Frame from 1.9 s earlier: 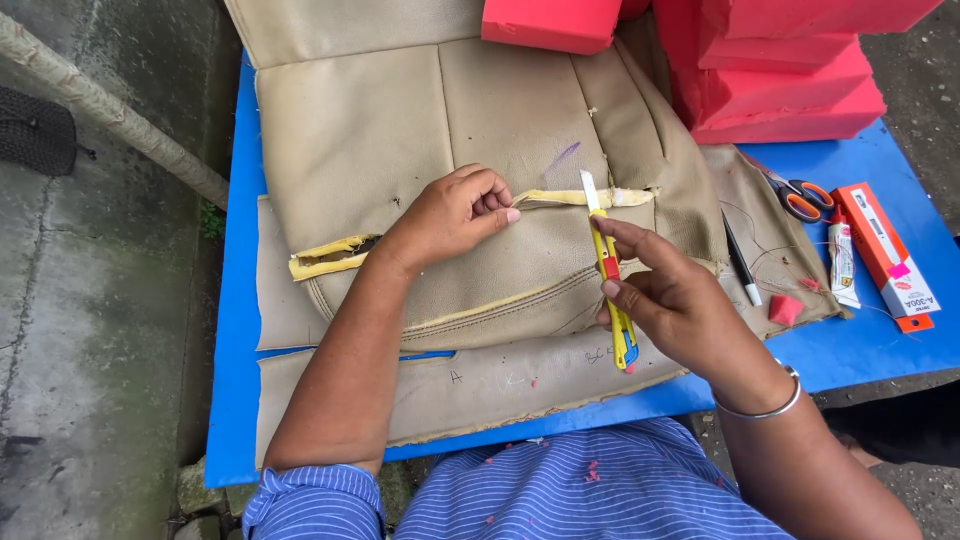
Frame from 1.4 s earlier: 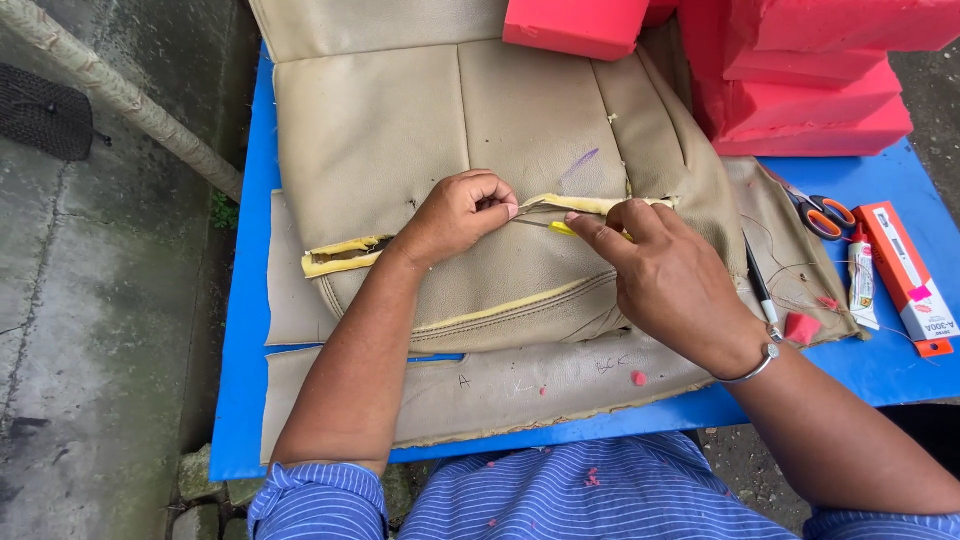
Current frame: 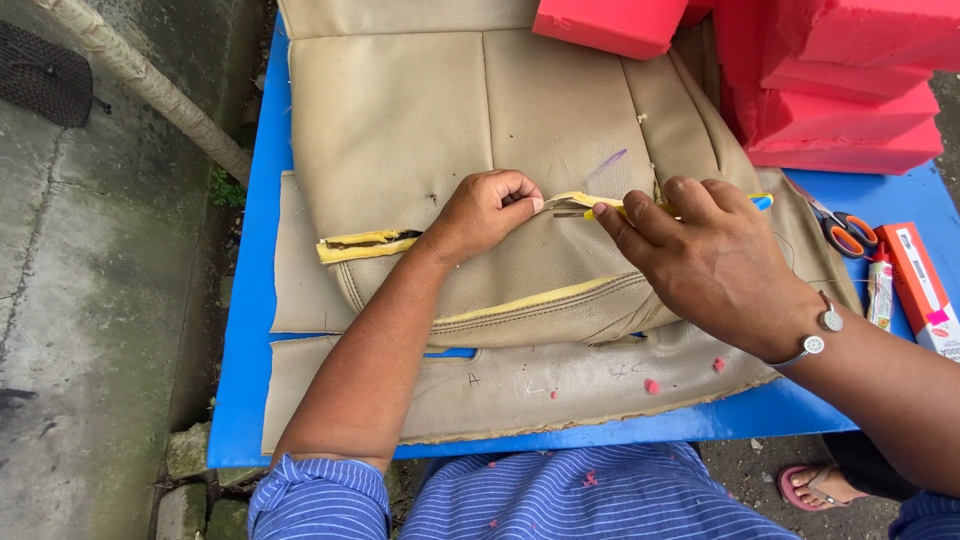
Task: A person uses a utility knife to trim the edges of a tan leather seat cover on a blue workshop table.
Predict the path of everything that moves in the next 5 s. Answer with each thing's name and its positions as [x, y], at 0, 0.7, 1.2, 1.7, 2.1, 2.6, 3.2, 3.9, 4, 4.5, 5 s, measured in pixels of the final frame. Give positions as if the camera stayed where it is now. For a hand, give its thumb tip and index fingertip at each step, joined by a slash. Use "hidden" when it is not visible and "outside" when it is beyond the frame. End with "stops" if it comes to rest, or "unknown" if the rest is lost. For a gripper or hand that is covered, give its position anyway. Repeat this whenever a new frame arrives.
yellow utility knife: [663, 208] [638, 197] [646, 196] [664, 160] [663, 179] [645, 196] [639, 198] [639, 199] [644, 195] [680, 212] [633, 252]
left hand: [537, 203]/[535, 209] [536, 201]/[535, 208] [536, 204]/[533, 207] [536, 204]/[536, 204] [538, 202]/[538, 202] [537, 201]/[535, 205] [539, 203]/[537, 206] [538, 200]/[536, 206] [537, 200]/[536, 205] [563, 213]/[555, 205] [550, 188]/[552, 193]
right hand: [636, 224]/[602, 205] [621, 218]/[577, 202] [636, 213]/[591, 189] [648, 171]/[634, 143] [653, 190]/[621, 151] [609, 209]/[577, 203] [601, 209]/[574, 201] [613, 210]/[580, 198] [620, 205]/[583, 197] [698, 211]/[633, 193] [628, 252]/[596, 233]

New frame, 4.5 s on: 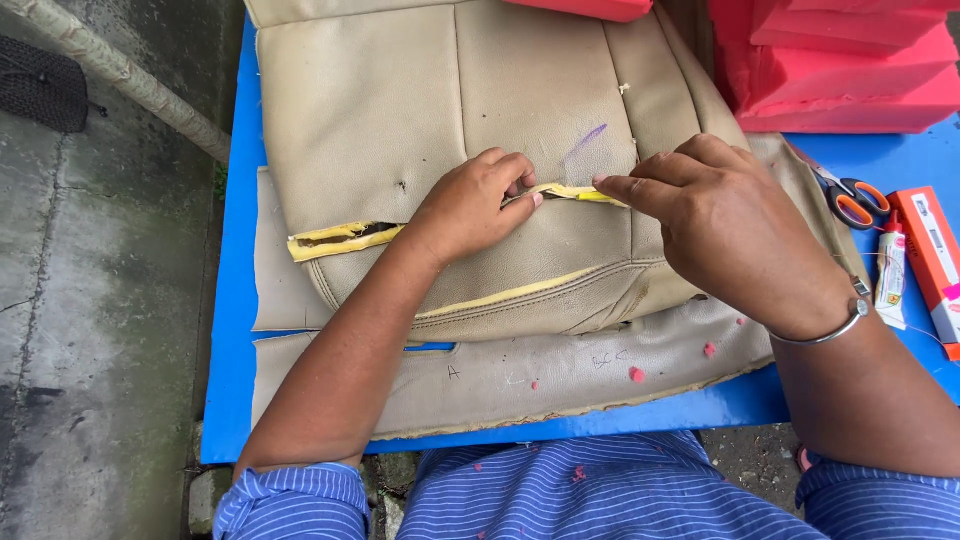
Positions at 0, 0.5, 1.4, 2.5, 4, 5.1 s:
yellow utility knife: [648, 195] [610, 237] [557, 250] [557, 273] [590, 222] [603, 193]
left hand: [536, 200]/[529, 191] [522, 173]/[523, 179] [520, 170]/[512, 173] [511, 166]/[509, 168] [491, 203]/[481, 205] [487, 195]/[477, 198]
right hand: [668, 194]/[597, 177] [604, 237]/[572, 219] [555, 266]/[537, 236] [562, 297]/[537, 259] [565, 231]/[558, 231] [599, 205]/[569, 203]

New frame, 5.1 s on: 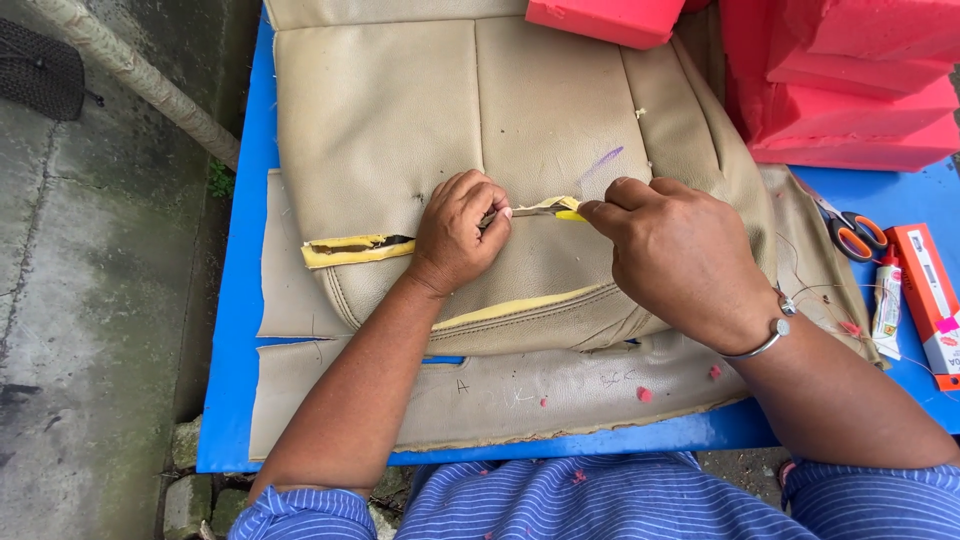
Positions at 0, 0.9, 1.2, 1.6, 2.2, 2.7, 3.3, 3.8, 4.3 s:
yellow utility knife: [630, 216] [610, 222] [621, 221] [612, 220] [642, 217] [637, 226] [620, 231] [613, 221] [652, 208]
right hand: [627, 228]/[595, 224] [602, 232]/[572, 227] [616, 225]/[588, 223] [596, 226]/[576, 228] [640, 225]/[615, 224] [617, 230]/[603, 225] [614, 237]/[589, 235] [609, 236]/[578, 225] [661, 216]/[632, 219]

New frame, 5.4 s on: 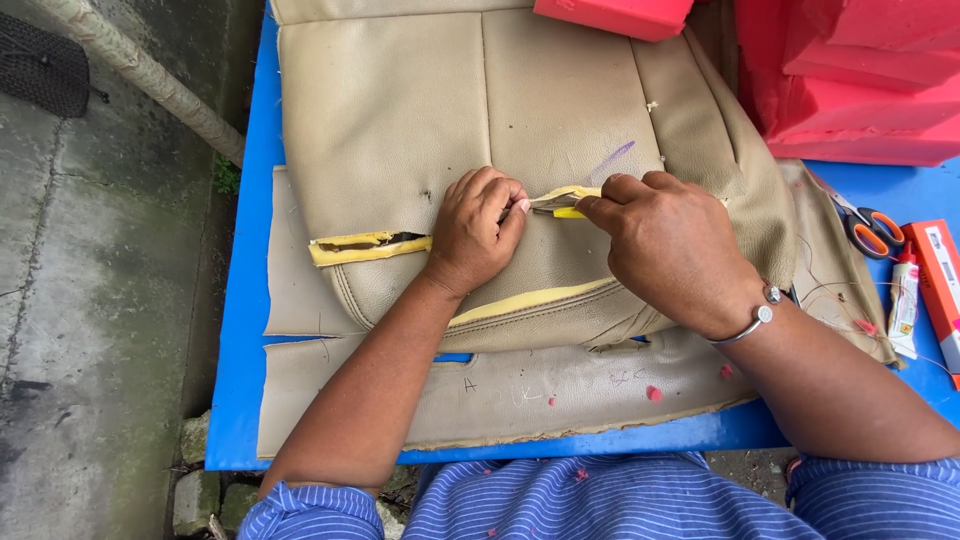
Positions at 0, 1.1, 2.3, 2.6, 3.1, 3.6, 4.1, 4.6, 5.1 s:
yellow utility knife: [630, 212] [622, 216] [648, 238] [647, 232] [644, 220] [626, 208] [627, 230] [598, 277] [559, 287]
right hand: [631, 230]/[580, 204] [619, 233]/[570, 206] [650, 249]/[620, 242] [653, 244]/[618, 234] [644, 216]/[592, 203] [625, 216]/[579, 195] [637, 250]/[592, 201] [592, 267]/[585, 230] [547, 275]/[552, 239]

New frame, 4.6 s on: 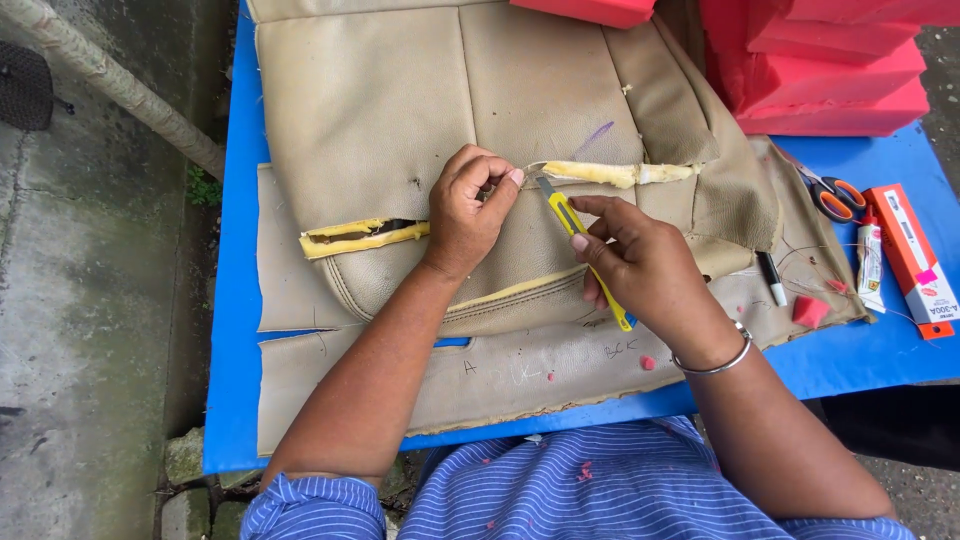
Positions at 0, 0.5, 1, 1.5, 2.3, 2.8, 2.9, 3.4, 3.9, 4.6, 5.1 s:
yellow utility knife: [585, 252] [548, 264] [501, 315] [614, 210] [562, 257] [534, 262] [533, 266] [557, 271] [521, 259] [565, 295] [572, 286]
left hand: [516, 170]/[512, 181] [520, 170]/[513, 181] [514, 167]/[510, 176] [532, 184]/[521, 182] [522, 182]/[516, 186] [521, 178]/[515, 183] [521, 178]/[517, 184] [513, 173]/[509, 176] [521, 179]/[517, 183] [516, 207]/[508, 196] [490, 191]/[484, 193]
right hand: [578, 241]/[570, 208] [536, 253]/[538, 219] [491, 300]/[501, 263] [616, 225]/[618, 183] [558, 257]/[544, 237] [520, 262]/[516, 240] [519, 265]/[517, 243] [546, 272]/[540, 245] [512, 251]/[510, 230] [558, 301]/[550, 275] [565, 292]/[553, 266]

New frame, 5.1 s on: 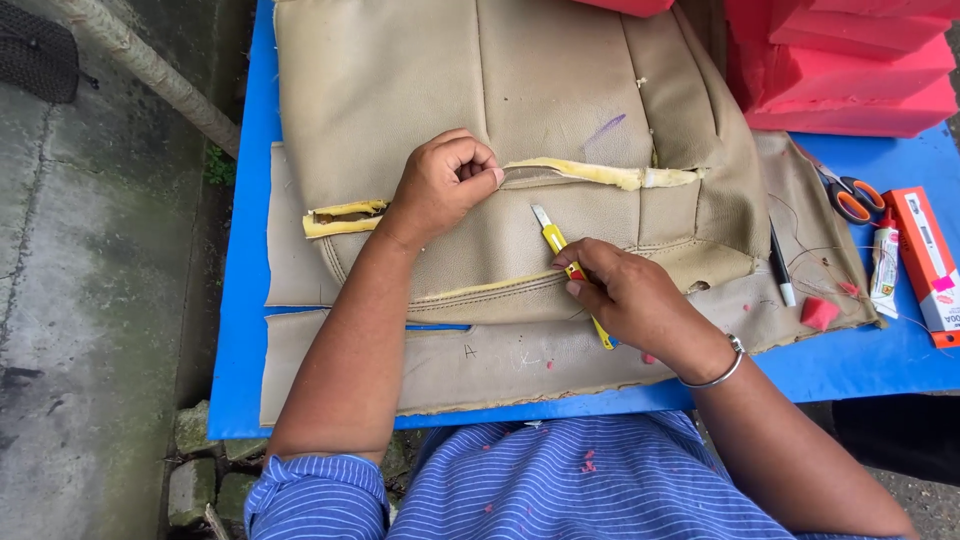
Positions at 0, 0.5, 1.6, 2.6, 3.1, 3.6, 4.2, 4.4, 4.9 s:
yellow utility knife: [574, 276] [601, 187] [539, 260] [524, 260] [518, 261] [490, 261] [557, 245] [586, 205] [572, 170]
right hand: [567, 282]/[556, 255] [619, 193]/[557, 172] [529, 260]/[533, 222] [517, 256]/[526, 223] [510, 258]/[519, 224] [487, 255]/[503, 222] [557, 266]/[558, 213] [598, 210]/[566, 194] [551, 187]/[539, 183]

